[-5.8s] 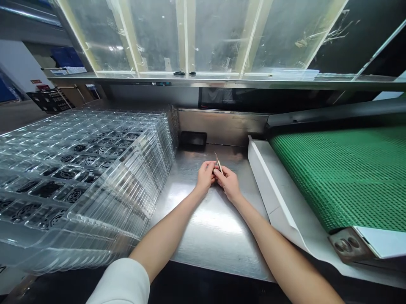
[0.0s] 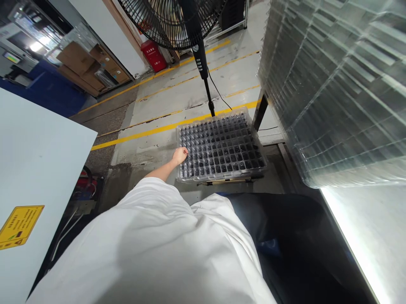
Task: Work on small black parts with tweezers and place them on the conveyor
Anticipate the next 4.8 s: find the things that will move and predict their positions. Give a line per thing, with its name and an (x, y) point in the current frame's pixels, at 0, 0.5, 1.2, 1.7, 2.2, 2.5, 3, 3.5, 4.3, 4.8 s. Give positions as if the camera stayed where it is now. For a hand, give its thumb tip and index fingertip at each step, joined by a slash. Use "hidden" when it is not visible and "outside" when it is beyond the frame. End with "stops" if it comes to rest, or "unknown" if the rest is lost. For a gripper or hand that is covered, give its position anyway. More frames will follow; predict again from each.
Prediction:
left hand: (185, 155)/(189, 154) (258, 191)/(264, 199) unknown

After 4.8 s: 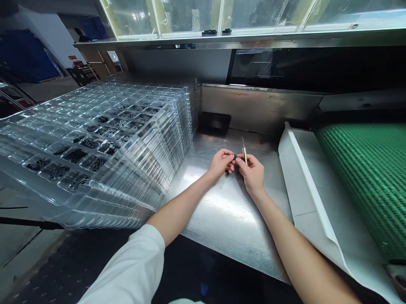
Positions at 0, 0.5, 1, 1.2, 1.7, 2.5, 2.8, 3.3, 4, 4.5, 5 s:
slim metal tweezers with pale grip: (244, 152) (245, 152) (246, 151) (246, 153) (249, 152) (234, 156) (234, 155) (235, 156) (234, 155) (242, 154) (242, 157)
small black plastic part: (235, 158) (236, 156) (236, 158) (237, 158) (238, 157) (227, 147) (226, 148) (227, 147) (226, 148) (226, 150) (237, 156)
small black plastic part: hidden hidden (228, 164) (228, 166) (227, 170) (218, 165) (218, 165) (218, 165) (217, 165) (217, 166) hidden
left hand: (237, 154)/(233, 155) (238, 159)/(235, 155) (234, 156)/(236, 156) (237, 154)/(236, 156) (239, 157)/(240, 156) (227, 147)/(228, 145) (227, 147)/(227, 146) (227, 147)/(228, 145) (225, 148)/(228, 145) (226, 150)/(229, 148) (241, 157)/(237, 156)

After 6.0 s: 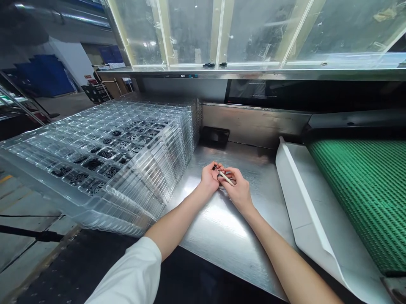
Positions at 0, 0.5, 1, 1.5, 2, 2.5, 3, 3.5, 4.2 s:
slim metal tweezers with pale grip: (225, 177) (223, 177) (228, 172) (246, 166) (242, 166) (241, 165) (243, 164) (237, 165) (241, 165)
left hand: (215, 163)/(215, 164) (216, 163)/(216, 164) (220, 164)/(220, 163) (233, 166)/(232, 168) (235, 169)/(235, 169) (232, 172)/(235, 169) (234, 168)/(231, 171) (233, 166)/(230, 170) (237, 166)/(237, 168)
right hand: (220, 178)/(223, 171) (220, 179)/(218, 176) (225, 174)/(222, 177) (239, 168)/(236, 173) (236, 169)/(234, 174) (234, 168)/(234, 170) (235, 168)/(237, 171) (233, 168)/(234, 175) (235, 169)/(236, 172)

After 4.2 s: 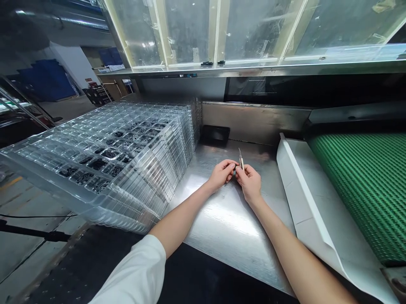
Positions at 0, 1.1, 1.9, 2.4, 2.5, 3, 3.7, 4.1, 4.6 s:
slim metal tweezers with pale grip: (242, 162) (235, 164) stops
small black plastic part: (236, 167) (228, 158) stops
left hand: (238, 163)/(238, 166) (230, 158)/(230, 158) (226, 156)/(227, 156) stops

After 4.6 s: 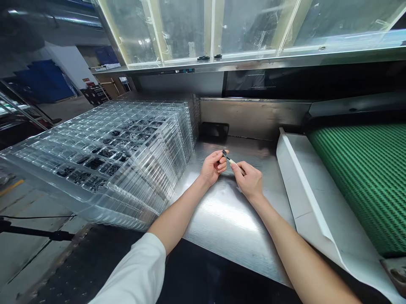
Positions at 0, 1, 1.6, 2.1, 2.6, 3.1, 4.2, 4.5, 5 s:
slim metal tweezers with pale grip: (232, 162) (234, 161) (238, 164) stops
small black plastic part: (225, 153) (225, 154) (231, 162) (232, 161) (230, 162) (227, 160) (225, 159) (223, 167) (221, 167)
left hand: (224, 152)/(227, 152) (225, 154)/(228, 152) (232, 161)/(233, 162) (237, 165)/(236, 163) (233, 157)/(232, 163) (235, 159)/(231, 162) (232, 160)/(229, 159) (230, 155)/(230, 162) (226, 163)/(224, 159)

